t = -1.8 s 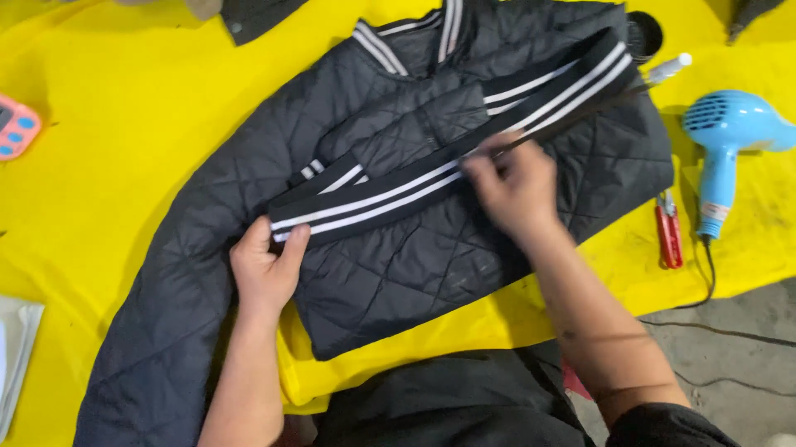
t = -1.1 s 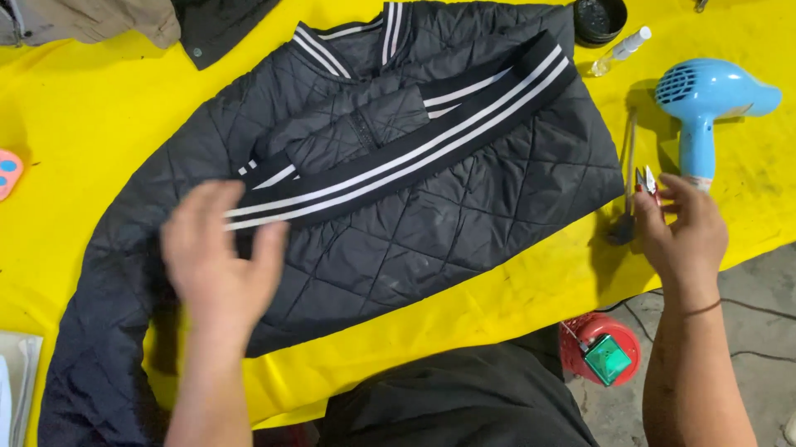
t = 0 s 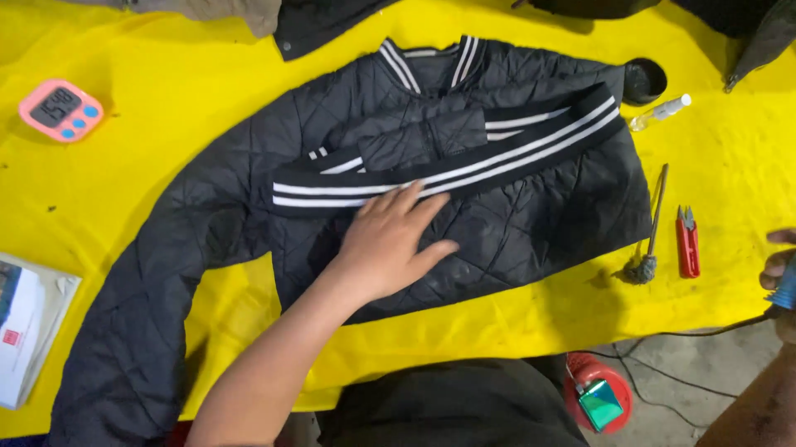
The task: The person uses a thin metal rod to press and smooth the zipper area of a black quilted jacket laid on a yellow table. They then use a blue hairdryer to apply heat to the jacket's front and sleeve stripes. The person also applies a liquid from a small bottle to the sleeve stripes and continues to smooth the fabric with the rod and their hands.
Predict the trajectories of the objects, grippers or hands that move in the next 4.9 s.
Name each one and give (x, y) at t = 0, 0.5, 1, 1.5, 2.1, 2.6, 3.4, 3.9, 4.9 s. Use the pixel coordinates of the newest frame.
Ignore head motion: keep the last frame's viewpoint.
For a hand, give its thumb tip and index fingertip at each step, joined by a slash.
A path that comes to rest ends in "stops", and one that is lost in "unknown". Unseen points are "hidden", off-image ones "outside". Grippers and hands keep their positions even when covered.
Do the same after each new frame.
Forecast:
blue hairdryer: (786, 286) (627, 190) (672, 166) (658, 159) (589, 208) (595, 199) (589, 183) (579, 196) (509, 233)
left hand: (457, 243)/(449, 196) (477, 139)/(510, 146) (473, 147)/(508, 150) (470, 148)/(510, 152) (467, 147)/(506, 149) (473, 149)/(505, 153) (465, 250)/(457, 205) (465, 250)/(458, 204) (331, 204)/(293, 167)
right hand: outside/(771, 235) (613, 279)/(613, 259) (623, 257)/(633, 220) (605, 251)/(616, 225) (587, 292)/(578, 260) (589, 282)/(584, 248) (570, 277)/(570, 240) (576, 281)/(569, 253) (532, 306)/(521, 280)

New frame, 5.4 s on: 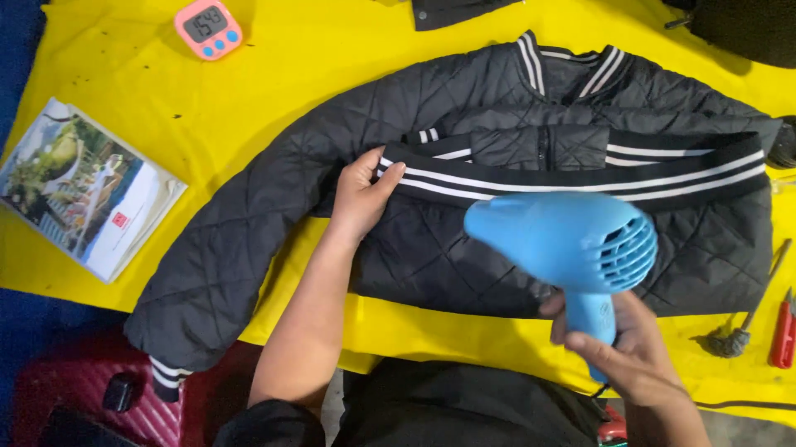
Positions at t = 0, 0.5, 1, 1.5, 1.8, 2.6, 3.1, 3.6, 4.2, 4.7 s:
blue hairdryer: (572, 250) (538, 239) (542, 238) (553, 226) (668, 203) (596, 216) (637, 207) (708, 200) (680, 216) (687, 211)
left hand: (402, 165)/(405, 155) (383, 157)/(397, 168) (369, 155)/(393, 155) (372, 147)/(394, 152) (373, 151)/(397, 157) (372, 155)/(394, 157) (377, 153)/(396, 158) (383, 156)/(396, 163) stops
right hand: (573, 331)/(567, 301) (540, 324)/(535, 293) (536, 326)/(528, 298) (548, 315)/(540, 286) (614, 276)/(630, 242) (591, 313)/(583, 264) (603, 296)/(608, 250) (644, 275)/(672, 245) (629, 291)/(647, 250) (638, 288)/(655, 257)

